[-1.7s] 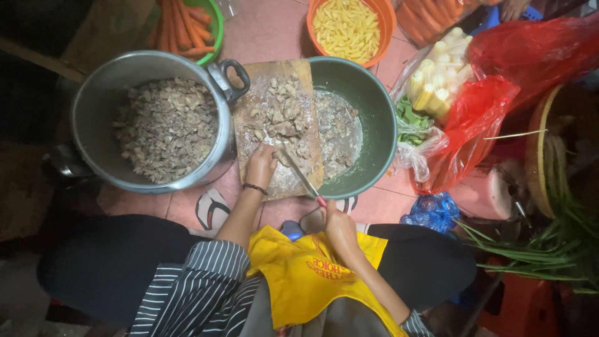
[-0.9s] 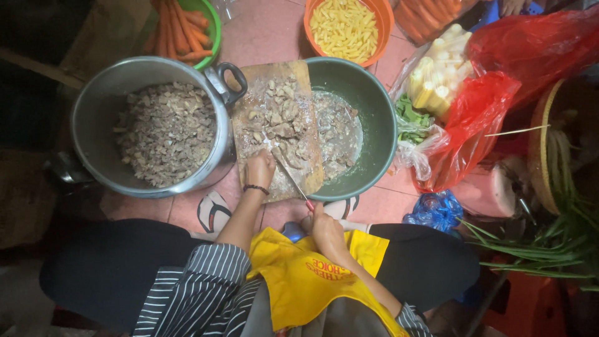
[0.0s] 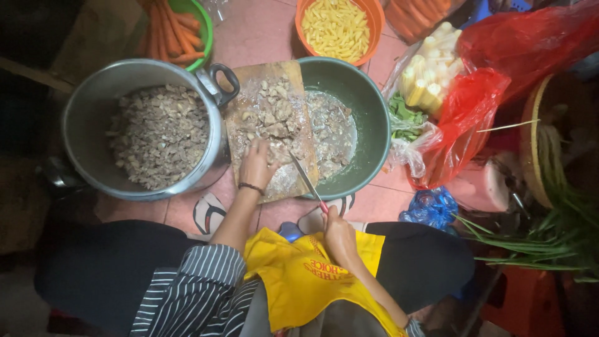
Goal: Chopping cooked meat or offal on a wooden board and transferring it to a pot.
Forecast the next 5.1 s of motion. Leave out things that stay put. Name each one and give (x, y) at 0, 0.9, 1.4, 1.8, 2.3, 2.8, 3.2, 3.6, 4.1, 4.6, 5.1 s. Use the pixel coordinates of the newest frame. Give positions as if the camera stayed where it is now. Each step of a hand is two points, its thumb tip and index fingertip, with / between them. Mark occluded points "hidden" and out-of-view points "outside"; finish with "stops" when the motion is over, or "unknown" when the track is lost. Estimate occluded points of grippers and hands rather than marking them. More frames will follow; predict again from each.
knife with red handle: (308, 181) (280, 165) (296, 181) (315, 183) (303, 174) (302, 177) (298, 174) (299, 177) (294, 170) (300, 176) (282, 162)
left hand: (280, 165)/(275, 146) (272, 158)/(264, 147) (273, 159)/(263, 146) (272, 163)/(281, 154) (280, 177)/(271, 147) (286, 173)/(278, 153) (288, 172)/(280, 156) (289, 172)/(279, 155) (287, 168)/(279, 158) (284, 173)/(276, 155) (280, 170)/(274, 159)
right hand: (324, 215)/(330, 216) (302, 197)/(301, 192) (325, 224)/(327, 219) (331, 217)/(338, 218) (320, 206)/(325, 202) (321, 208)/(326, 206) (317, 207)/(318, 199) (319, 206)/(320, 204) (312, 200)/(314, 203) (316, 207)/(323, 202) (299, 192)/(304, 191)

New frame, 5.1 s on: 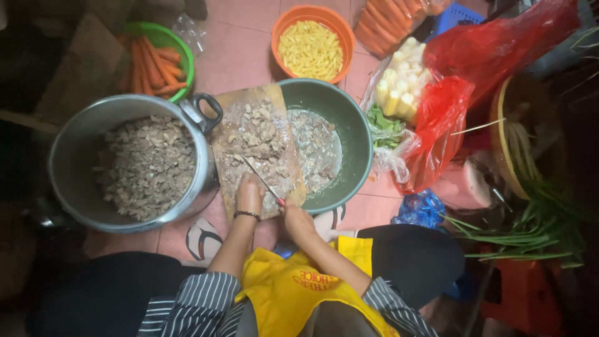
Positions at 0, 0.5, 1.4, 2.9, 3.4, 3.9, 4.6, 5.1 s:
knife with red handle: (264, 182) (278, 190) (266, 194) (295, 180) (470, 107) (465, 78) (450, 76) (393, 90)
left hand: (262, 190)/(256, 179) (262, 193)/(251, 180) (255, 189)/(244, 176) (283, 176)/(273, 162) (285, 175)/(288, 158) (286, 171)/(287, 156) (287, 173)/(283, 161) (286, 171)/(282, 162)
right hand: (283, 209)/(288, 208) (296, 221)/(302, 218) (286, 220)/(293, 216) (316, 207)/(322, 205) (461, 134)/(460, 137) (454, 102)/(449, 105) (435, 94)/(432, 101) (403, 112)/(404, 117)

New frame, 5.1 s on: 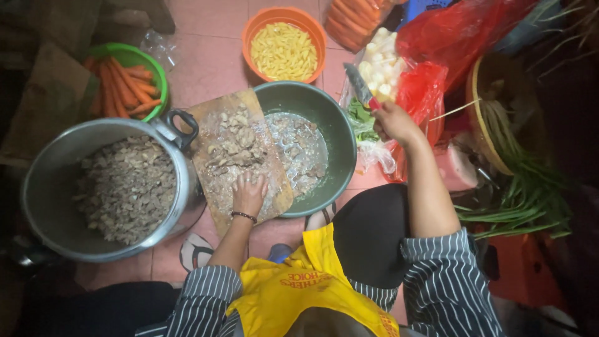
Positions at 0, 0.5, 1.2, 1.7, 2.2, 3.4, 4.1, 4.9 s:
knife with red handle: (361, 89) (343, 102) (326, 121) (330, 127) (314, 139) (260, 207) (242, 205) (243, 205)
left hand: (267, 184)/(261, 176) (257, 189)/(262, 180) (257, 186)/(260, 180) (140, 173)/(123, 172) (211, 169)/(209, 160) (233, 205)/(228, 199) (228, 211)/(226, 205) (228, 200)/(223, 196)
right hand: (374, 111)/(377, 116) (361, 133)/(364, 136) (347, 150)/(355, 146) (349, 152)/(357, 154) (335, 162)/(338, 166) (290, 234)/(295, 229) (275, 240)/(275, 225) (272, 231)/(277, 226)

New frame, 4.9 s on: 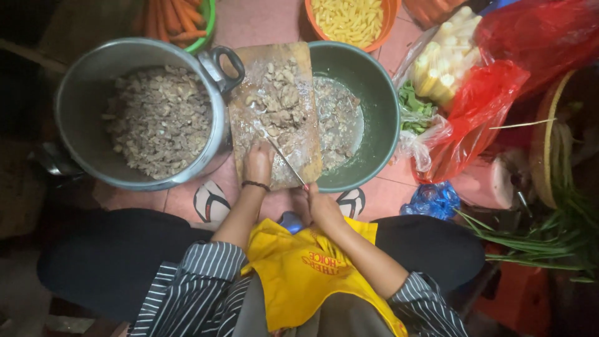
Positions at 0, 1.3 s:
knife with red handle: (285, 160) (300, 180)
left hand: (271, 151)/(267, 146) (287, 139)/(280, 130)
right hand: (308, 194)/(313, 190) (320, 205)/(322, 200)

